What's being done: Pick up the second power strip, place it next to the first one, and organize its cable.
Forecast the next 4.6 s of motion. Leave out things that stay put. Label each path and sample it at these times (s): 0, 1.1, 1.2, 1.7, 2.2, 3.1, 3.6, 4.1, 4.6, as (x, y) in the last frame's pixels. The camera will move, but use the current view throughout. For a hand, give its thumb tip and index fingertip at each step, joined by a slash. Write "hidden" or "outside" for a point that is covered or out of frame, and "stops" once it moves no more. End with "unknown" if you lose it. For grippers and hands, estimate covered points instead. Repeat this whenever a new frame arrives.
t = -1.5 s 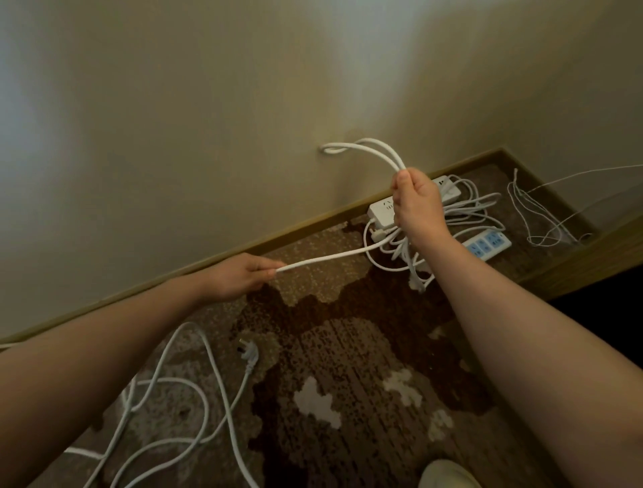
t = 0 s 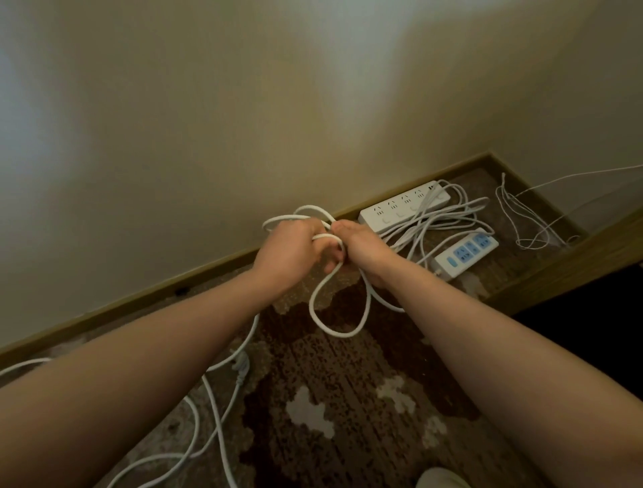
long white power cable: (332, 239) (316, 231) (315, 228) (354, 191) (374, 181) (348, 213) (356, 247) (373, 261) (380, 254)
left hand: (335, 240)/(326, 253) (304, 242)/(294, 260) (306, 237)/(292, 254) (253, 245)/(259, 256) (298, 205)/(309, 219) (346, 247)/(344, 265) (329, 262)/(333, 276) (278, 295)/(283, 307) (245, 274)/(239, 286)
right hand: (335, 223)/(327, 243) (335, 224)/(341, 245) (334, 221)/(337, 241) (388, 185)/(383, 206) (387, 190)/(376, 202) (348, 210)/(338, 224) (355, 203)/(351, 216) (377, 200)/(372, 211) (390, 189)/(382, 200)

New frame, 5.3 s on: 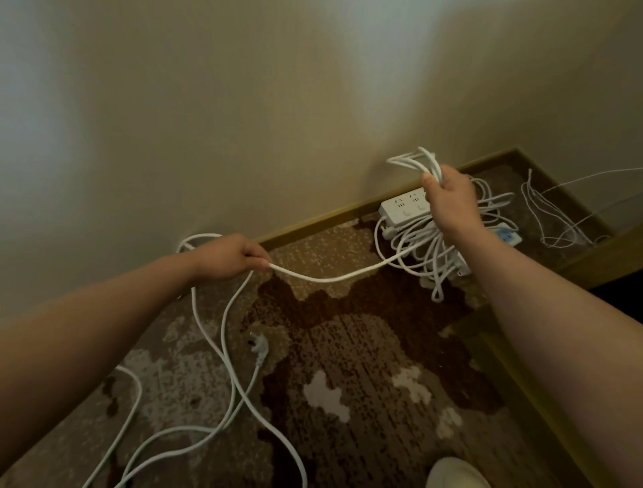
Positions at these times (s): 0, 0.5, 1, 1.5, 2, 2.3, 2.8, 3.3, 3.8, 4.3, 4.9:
long white power cable: (417, 244) (362, 245) (376, 242) (379, 221) (363, 215) (374, 202) (371, 202) (427, 242) (385, 238) (382, 228) (389, 231)
left hand: (269, 264)/(272, 268) (365, 230)/(344, 237) (367, 228)/(344, 238) (327, 223)/(327, 232) (304, 213)/(293, 224) (281, 207)/(287, 217) (279, 212)/(285, 224) (260, 218)/(268, 230) (334, 214)/(344, 227) (358, 239)/(367, 249) (362, 249)/(353, 262)
right hand: (426, 172)/(422, 187) (357, 206)/(355, 220) (356, 207)/(352, 224) (374, 198)/(372, 215) (357, 218)/(372, 231) (370, 203)/(377, 222) (374, 191)/(379, 219) (441, 165)/(430, 193) (377, 189)/(371, 211) (386, 190)/(372, 208) (383, 203)/(376, 205)

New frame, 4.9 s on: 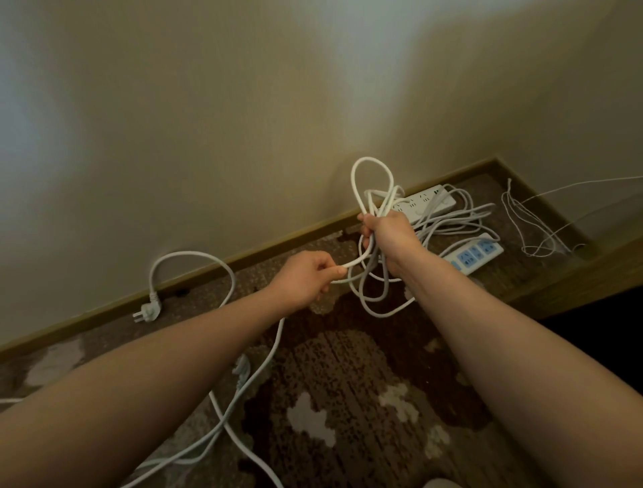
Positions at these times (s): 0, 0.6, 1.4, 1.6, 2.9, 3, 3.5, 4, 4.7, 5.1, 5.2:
long white power cable: (372, 247) (398, 232) (403, 250) (380, 258) (367, 258) (368, 259) (365, 244) (343, 233) (357, 229) (407, 235) (411, 234)
left hand: (344, 267)/(336, 280) (266, 279)/(276, 291) (219, 269)/(216, 284) (274, 257)/(272, 265) (341, 241)/(338, 256) (342, 238)/(339, 252) (333, 231)/(317, 236) (301, 219)/(284, 221) (276, 206)/(274, 220) (261, 246)/(265, 261) (249, 241)/(252, 258)
right hand: (365, 218)/(359, 220) (400, 197)/(395, 199) (393, 200)/(387, 206) (353, 222)/(352, 231) (345, 235)/(342, 247) (346, 236)/(343, 248) (348, 225)/(347, 244) (327, 240)/(341, 253) (354, 227)/(363, 257) (412, 197)/(406, 225) (420, 195)/(410, 222)

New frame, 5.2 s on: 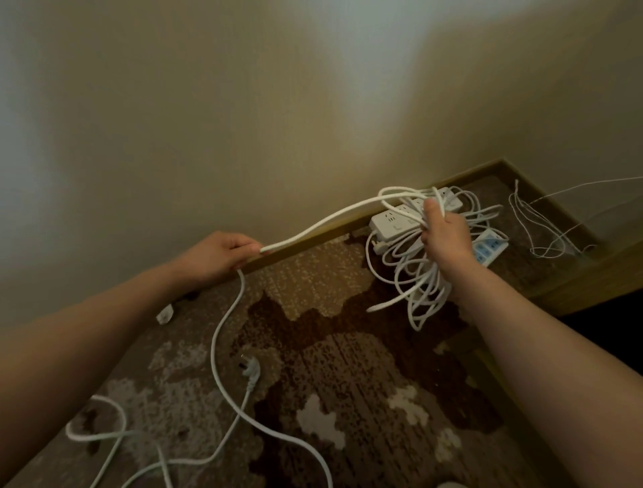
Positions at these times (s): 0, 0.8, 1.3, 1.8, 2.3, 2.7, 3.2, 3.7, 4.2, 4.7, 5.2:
long white power cable: (418, 236) (391, 254) (386, 252) (397, 252) (399, 259) (414, 258) (410, 258) (414, 259) (378, 262) (374, 255) (358, 246)
left hand: (258, 244)/(261, 261) (349, 250)/(361, 252) (367, 267)/(375, 264) (348, 274)/(353, 281) (334, 286)/(326, 299) (251, 273)/(253, 282) (274, 288)/(277, 293) (239, 285)/(247, 286) (343, 267)/(352, 270) (326, 231)/(320, 242) (314, 221)/(296, 226)
right hand: (427, 198)/(417, 225) (387, 209)/(384, 244) (369, 228)/(366, 237) (384, 229)/(381, 234) (382, 214)/(384, 227) (396, 217)/(396, 226) (388, 212)/(395, 226) (388, 219)/(394, 223) (348, 237)/(350, 251) (346, 232)/(352, 253) (339, 262)/(342, 259)

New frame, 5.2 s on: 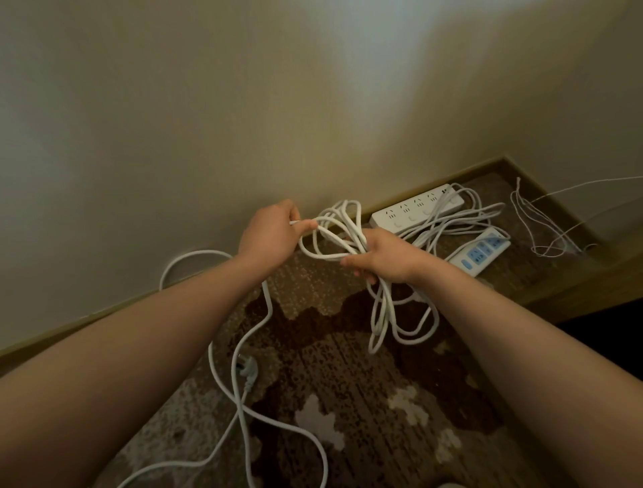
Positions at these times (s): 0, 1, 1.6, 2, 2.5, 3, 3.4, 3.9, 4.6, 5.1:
long white power cable: (360, 244) (399, 240) (416, 240) (395, 235) (415, 245) (389, 240) (403, 244) (425, 242) (414, 255) (431, 236)
left hand: (315, 218)/(295, 223) (291, 239)/(304, 251) (257, 238)/(262, 252) (289, 208)/(299, 222) (295, 229)/(303, 243) (360, 251)/(364, 267) (360, 269)/(375, 277) (318, 276)/(329, 289) (300, 283)/(304, 289) (297, 299)/(296, 299)
right hand: (340, 260)/(343, 258) (379, 217)/(394, 234) (400, 206)/(413, 226) (380, 224)/(387, 241) (408, 209)/(404, 229) (367, 233)/(371, 236) (386, 221)/(387, 224) (412, 211)/(411, 213) (393, 225)/(399, 220) (415, 195)/(425, 195)

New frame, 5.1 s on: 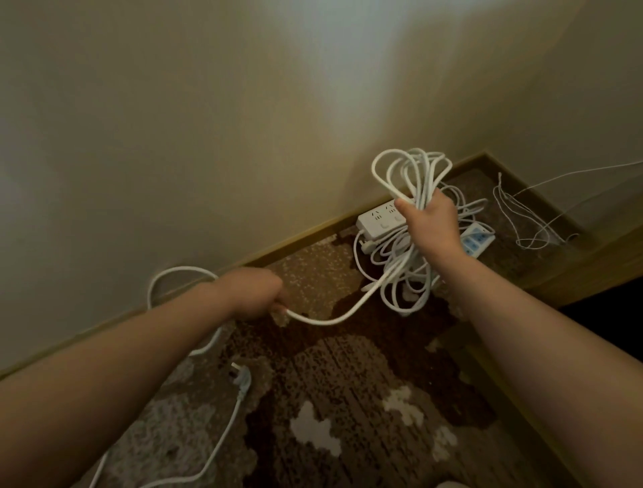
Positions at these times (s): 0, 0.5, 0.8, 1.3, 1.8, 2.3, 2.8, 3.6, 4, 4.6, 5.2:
long white power cable: (414, 236) (421, 232) (416, 232) (382, 255) (378, 253) (370, 258) (373, 255) (393, 255) (407, 251) (383, 255) (384, 253)
left hand: (285, 307)/(285, 307) (242, 286)/(249, 284) (244, 285)/(250, 290) (334, 253)/(325, 266) (360, 251)/(355, 263) (355, 243)/(354, 261) (316, 235)/(303, 243) (251, 228)/(255, 239) (246, 236)/(259, 241) (340, 243)/(347, 255) (373, 269)/(375, 278)
right hand: (396, 196)/(407, 195) (407, 196)/(425, 196) (399, 195)/(413, 195) (354, 237)/(358, 231) (354, 233)/(351, 228) (344, 235)/(343, 247) (342, 246)/(349, 243) (373, 224)/(380, 243) (400, 203)/(392, 224) (373, 207)/(374, 228) (364, 232)/(365, 232)

